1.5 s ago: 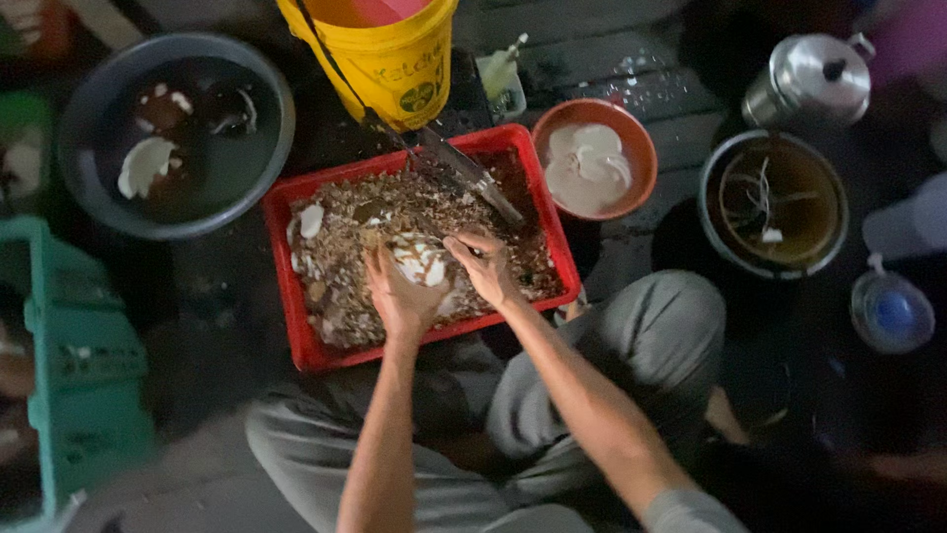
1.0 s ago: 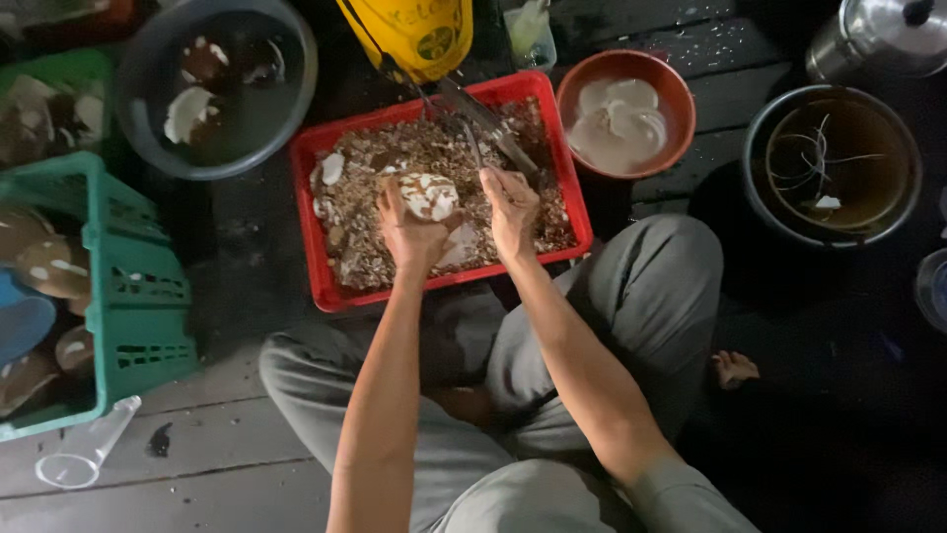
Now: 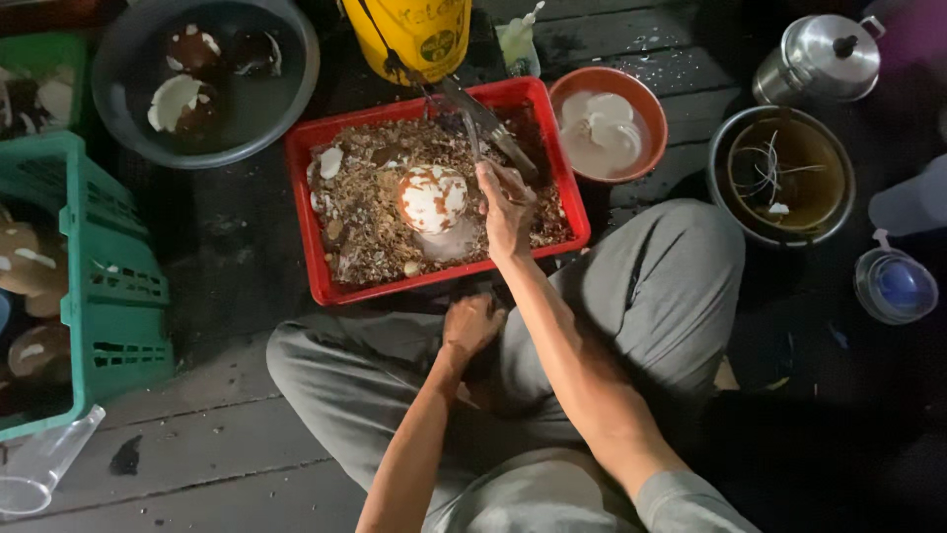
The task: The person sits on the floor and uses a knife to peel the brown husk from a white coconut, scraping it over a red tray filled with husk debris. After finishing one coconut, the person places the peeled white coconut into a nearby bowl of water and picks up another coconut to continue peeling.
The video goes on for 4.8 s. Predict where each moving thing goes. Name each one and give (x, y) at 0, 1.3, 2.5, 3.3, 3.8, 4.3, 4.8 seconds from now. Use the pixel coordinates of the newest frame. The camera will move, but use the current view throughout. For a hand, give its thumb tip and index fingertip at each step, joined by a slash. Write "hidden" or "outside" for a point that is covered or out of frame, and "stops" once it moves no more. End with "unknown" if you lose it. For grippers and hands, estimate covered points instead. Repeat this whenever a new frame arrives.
partly peeled coconut: (434, 197) (434, 197) (434, 197) (434, 197) (427, 215) (415, 206) (409, 197)
small peeling knife: (475, 144) (560, 179) (563, 191) (493, 138) (409, 182) (386, 189) (388, 172)
red tray of husk shavings: (436, 190) (427, 185) (444, 204) (412, 183) stops
wide grey basin with water and coconut pieces: (204, 74) (204, 74) (185, 66) (177, 47) stops
left hand: (504, 313)/(489, 313) (311, 254)/(296, 246) (158, 142)/(150, 156) (351, 243)/(289, 207) (454, 223)/(407, 169) (450, 222)/(398, 163) (444, 203)/(385, 159)
right hand: (484, 171)/(480, 165) (554, 158)/(558, 161) (558, 174)/(562, 174) (509, 148)/(507, 145) (425, 175)/(426, 179) (421, 186)/(423, 184) (410, 184)/(409, 179)

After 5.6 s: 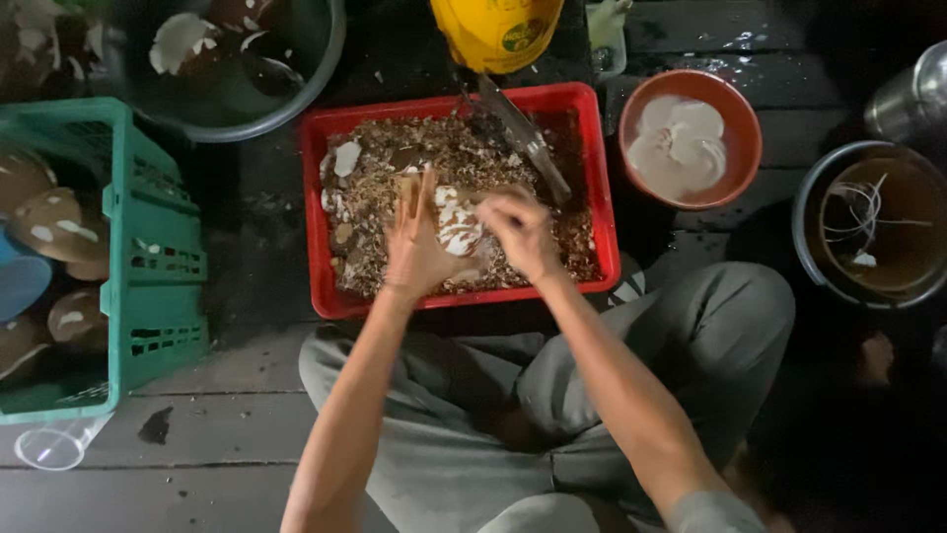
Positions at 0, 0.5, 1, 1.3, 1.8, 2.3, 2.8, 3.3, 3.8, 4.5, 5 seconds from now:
small peeling knife: (465, 200) (449, 185) (447, 186) (453, 190) (462, 189) (434, 190) (462, 192) (444, 186) (453, 182) (422, 206) (439, 198)
left hand: (479, 254)/(431, 173) (481, 254)/(427, 189) (483, 260)/(429, 194) (475, 257)/(423, 190) (458, 264)/(423, 186) (479, 251)/(432, 190) (482, 260)/(431, 189) (483, 262)/(439, 182) (476, 255)/(433, 181) (476, 259)/(438, 196) (473, 258)/(436, 189)
right hand: (479, 215)/(476, 211) (454, 202)/(452, 204) (456, 206)/(455, 203) (463, 205)/(458, 198) (480, 202)/(474, 194) (457, 199)/(456, 189) (479, 204)/(476, 192) (471, 208)/(467, 200) (472, 207)/(469, 195) (449, 207)/(447, 203) (461, 216)/(456, 208)

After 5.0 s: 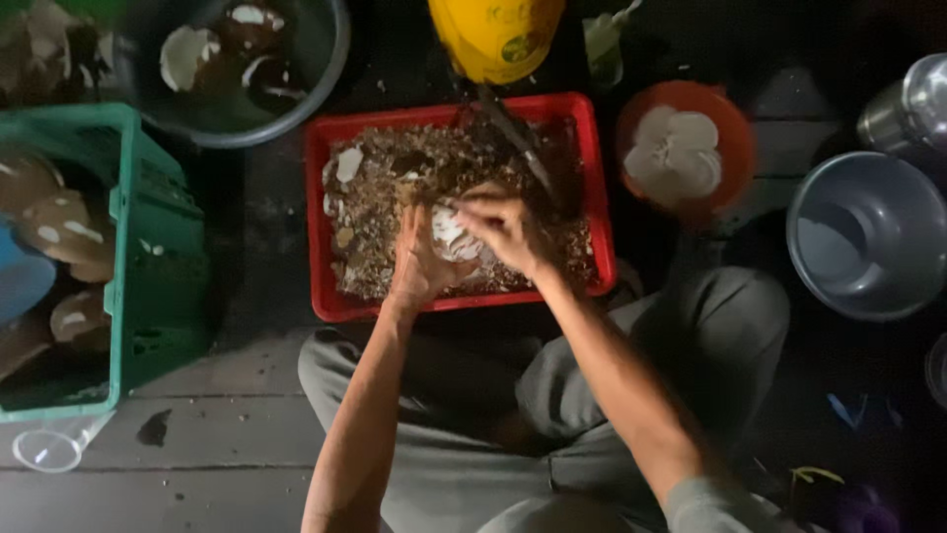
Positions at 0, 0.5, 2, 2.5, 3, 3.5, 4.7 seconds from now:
partly peeled coconut: (456, 231) (459, 229) (462, 220) (466, 218) (482, 223) stops
small peeling knife: (442, 203) (505, 196) (456, 187) (442, 182) (479, 187) (491, 201) (447, 215)
left hand: (476, 263)/(439, 194) (478, 261)/(431, 175) (492, 248)/(448, 190) (488, 244)/(434, 183) (487, 249)/(455, 185) (498, 251)/(441, 174) (500, 254)/(458, 174)
right hand: (464, 221)/(458, 213) (518, 206)/(514, 201) (478, 213)/(476, 198) (463, 201)/(464, 187) (492, 211)/(486, 192) (501, 220)/(499, 216) (491, 214)/(485, 210)

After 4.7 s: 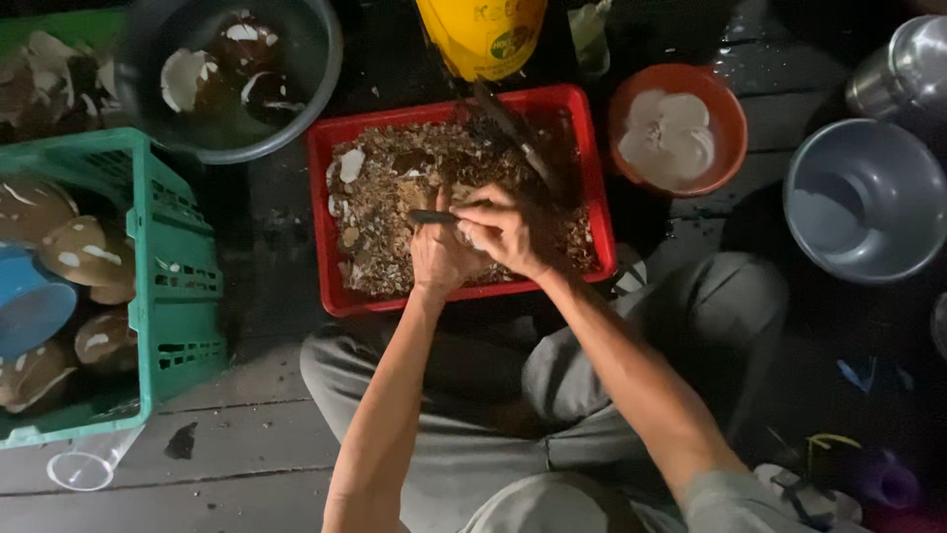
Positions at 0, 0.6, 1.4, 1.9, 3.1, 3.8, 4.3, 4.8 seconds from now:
small peeling knife: (436, 218) (454, 177) (489, 192) (513, 186) (473, 180) (422, 225) (428, 217) (428, 199)
left hand: (492, 251)/(444, 177) (494, 239)/(428, 183) (470, 247)/(436, 194) (490, 255)/(411, 191) (493, 251)/(414, 185) (479, 221)/(456, 190) (490, 232)/(450, 190) (484, 259)/(446, 181)
right hand: (478, 214)/(473, 210) (482, 213)/(479, 198) (490, 217)/(488, 214) (523, 205)/(517, 199) (484, 189)/(484, 187) (456, 205)/(455, 205) (463, 208)/(465, 208) (460, 197)/(463, 196)

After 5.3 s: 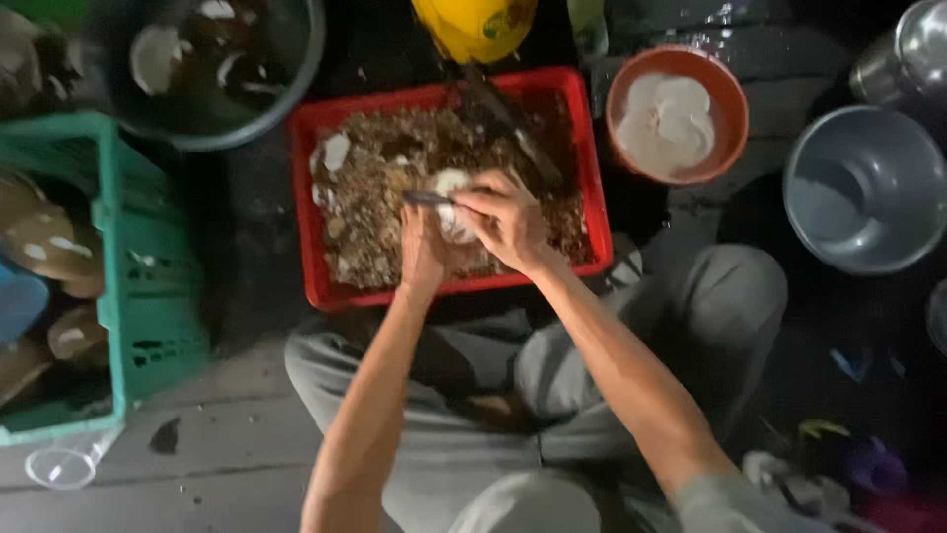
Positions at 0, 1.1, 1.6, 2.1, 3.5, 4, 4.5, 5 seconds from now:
small peeling knife: (432, 198) (449, 164) (453, 172) (501, 165) (421, 204) (445, 179) (455, 168) (471, 174)
left hand: (488, 231)/(421, 161) (487, 232)/(424, 171) (488, 232)/(427, 180) (484, 249)/(450, 171) (487, 247)/(455, 181) (492, 234)/(439, 173) (493, 228)/(432, 172) (487, 228)/(425, 167)
right hand: (467, 190)/(464, 189) (473, 189)/(470, 181) (476, 191)/(471, 178) (518, 197)/(515, 202) (463, 196)/(462, 195) (472, 192)/(467, 182) (477, 189)/(471, 181) (482, 189)/(479, 173)

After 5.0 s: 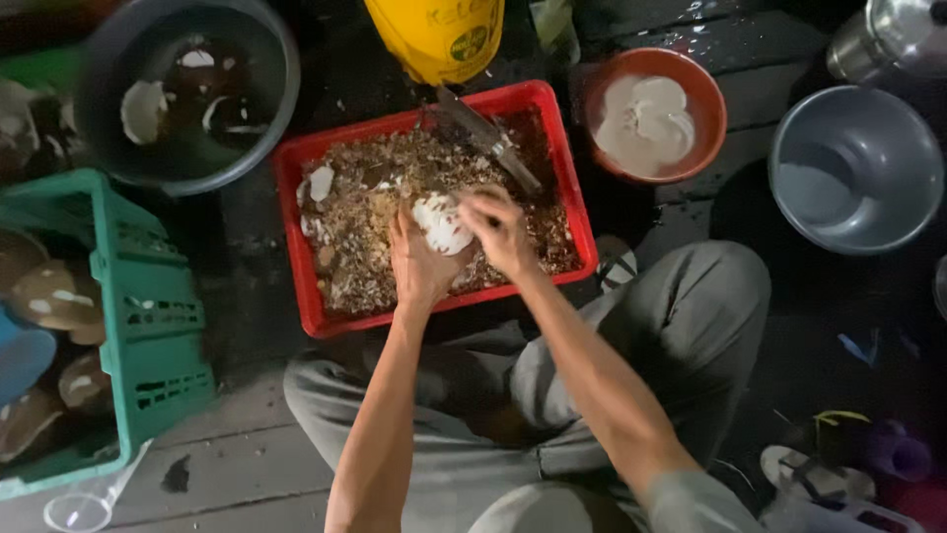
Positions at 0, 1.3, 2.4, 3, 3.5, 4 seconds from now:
small peeling knife: (448, 194) (448, 191) (453, 191) (457, 210) (468, 182) (437, 178)
left hand: (470, 245)/(404, 191) (480, 247)/(422, 194) (473, 242)/(398, 199) (462, 239)/(398, 194) (468, 266)/(407, 186) (468, 253)/(417, 196)
right hand: (460, 208)/(457, 192) (455, 212)/(453, 204) (457, 207)/(451, 196) (465, 220)/(460, 206) (489, 195)/(490, 208) (452, 194)/(446, 193)

